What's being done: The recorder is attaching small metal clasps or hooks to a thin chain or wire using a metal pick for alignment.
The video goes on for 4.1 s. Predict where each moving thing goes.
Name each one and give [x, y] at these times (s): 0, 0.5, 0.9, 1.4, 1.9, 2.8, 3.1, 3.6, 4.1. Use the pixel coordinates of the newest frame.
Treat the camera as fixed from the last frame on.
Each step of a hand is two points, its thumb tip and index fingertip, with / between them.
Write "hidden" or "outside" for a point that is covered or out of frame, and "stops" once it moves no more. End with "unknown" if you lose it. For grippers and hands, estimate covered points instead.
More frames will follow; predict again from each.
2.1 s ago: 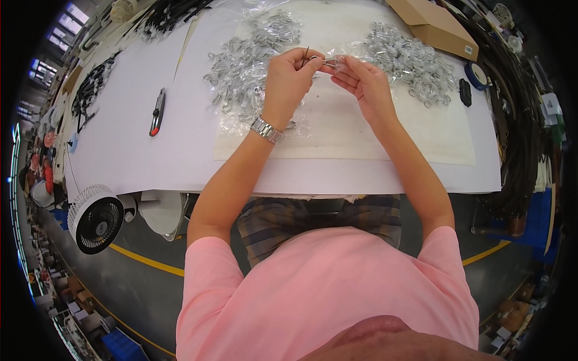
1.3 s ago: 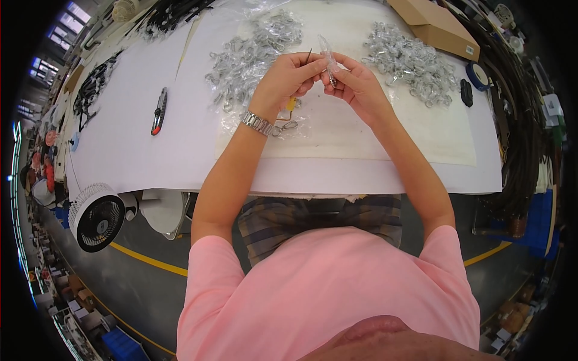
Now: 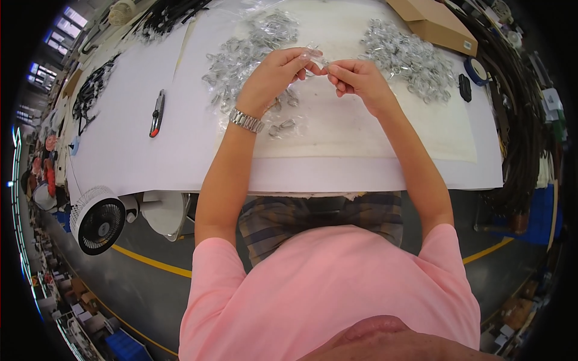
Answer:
metal pick with yellow handle: [300, 48] [297, 43] [294, 39] [286, 39] [307, 56] [301, 54] [304, 54] [315, 64] [307, 59]
metal clasp in clear plastic sleeve: hidden hidden [306, 72] [303, 73] [317, 66] [325, 59] [328, 60] [337, 65] [327, 64]
left hand: [309, 55]/[318, 51] [323, 69]/[332, 65] [298, 46]/[308, 47] [288, 43]/[299, 45] [319, 65]/[313, 72] [318, 59]/[317, 67] [318, 54]/[320, 64] [331, 69]/[333, 75] [324, 62]/[327, 70]
right hand: [332, 68]/[324, 73] [331, 68]/[325, 73] [381, 43]/[366, 43] [315, 73]/[315, 67] [329, 62]/[326, 68] [340, 57]/[335, 54] [343, 54]/[340, 57] [343, 53]/[344, 56] [336, 51]/[326, 58]

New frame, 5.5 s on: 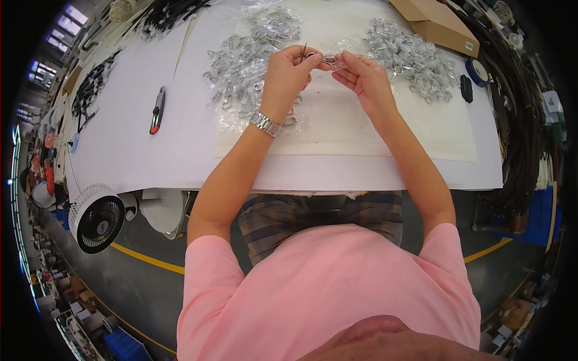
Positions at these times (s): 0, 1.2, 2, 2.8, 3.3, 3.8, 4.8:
metal pick with yellow handle: [303, 52] [307, 55] [300, 54] hidden hidden [288, 95] hidden
left hand: [320, 54]/[322, 57] [326, 57]/[323, 70] [323, 61]/[315, 69] [307, 48]/[312, 54] [321, 66]/[329, 76] [323, 68]/[341, 62] [328, 66]/[340, 64]
right hand: [348, 52]/[341, 57] [339, 54]/[329, 49] [329, 64]/[318, 72] [335, 58]/[329, 71] [334, 60]/[330, 73] [334, 60]/[331, 71] [336, 59]/[330, 67]

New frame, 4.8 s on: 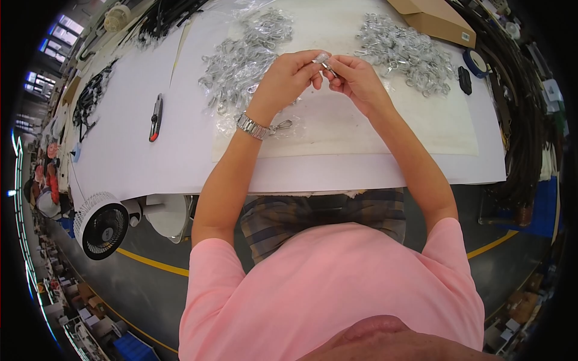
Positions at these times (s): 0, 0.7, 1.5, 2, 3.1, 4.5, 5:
metal pick with yellow handle: hidden [270, 33] [297, 66] [302, 64] [307, 65] [317, 78] [314, 70]
metal clasp in clear plastic sleeve: hidden hidden [310, 67] [317, 82] [322, 76] [331, 79] [333, 72]
left hand: [322, 65]/[333, 63] [274, 36]/[286, 35] [306, 67]/[310, 74] [315, 71]/[312, 74] [321, 67]/[305, 82] [335, 79]/[338, 88] [333, 79]/[331, 83]
right hand: [329, 58]/[323, 67] [314, 70]/[317, 61] [320, 62]/[316, 65] [322, 82]/[315, 85] [326, 84]/[329, 93] [340, 52]/[320, 59] [346, 55]/[328, 62]

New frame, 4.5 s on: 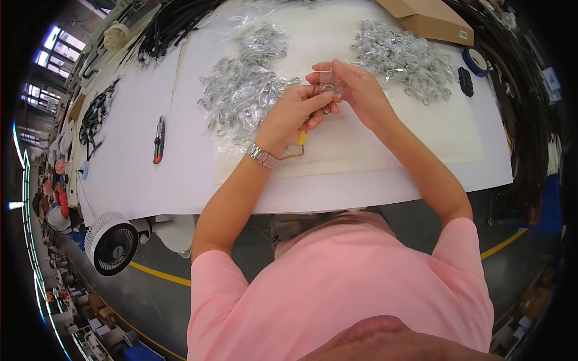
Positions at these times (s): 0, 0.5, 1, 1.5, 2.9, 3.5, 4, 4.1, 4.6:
metal pick with yellow handle: [313, 91] [310, 83] [300, 74] [299, 75] [302, 76] hidden hidden hidden [275, 53]
metal clasp in clear plastic sleeve: [328, 92] [329, 84] [322, 78] [325, 78] [324, 89] [322, 86] [325, 85] [324, 82] hidden
left hand: [331, 92]/[335, 101] [329, 92]/[328, 95] [319, 79]/[322, 85] [317, 77]/[319, 75] [319, 80]/[320, 82] [315, 90]/[329, 91] [319, 86]/[327, 75] [317, 81]/[325, 74] [280, 57]/[290, 57]
right hand: [335, 63]/[316, 72] [341, 66]/[323, 74] [350, 61]/[332, 67] [347, 65]/[326, 71] [322, 93]/[323, 100] [332, 86]/[330, 100] [328, 88]/[325, 100] [333, 86]/[326, 95] [296, 110]/[301, 99]

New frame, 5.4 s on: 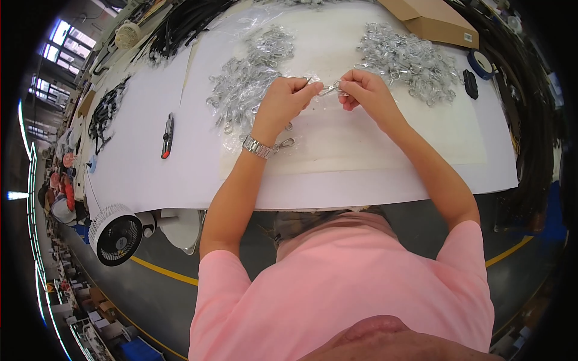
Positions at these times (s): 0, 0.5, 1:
metal pick with yellow handle: [308, 82] [307, 80] [293, 74]
left hand: [319, 89]/[310, 100] [322, 85]/[318, 98] [315, 74]/[316, 92]

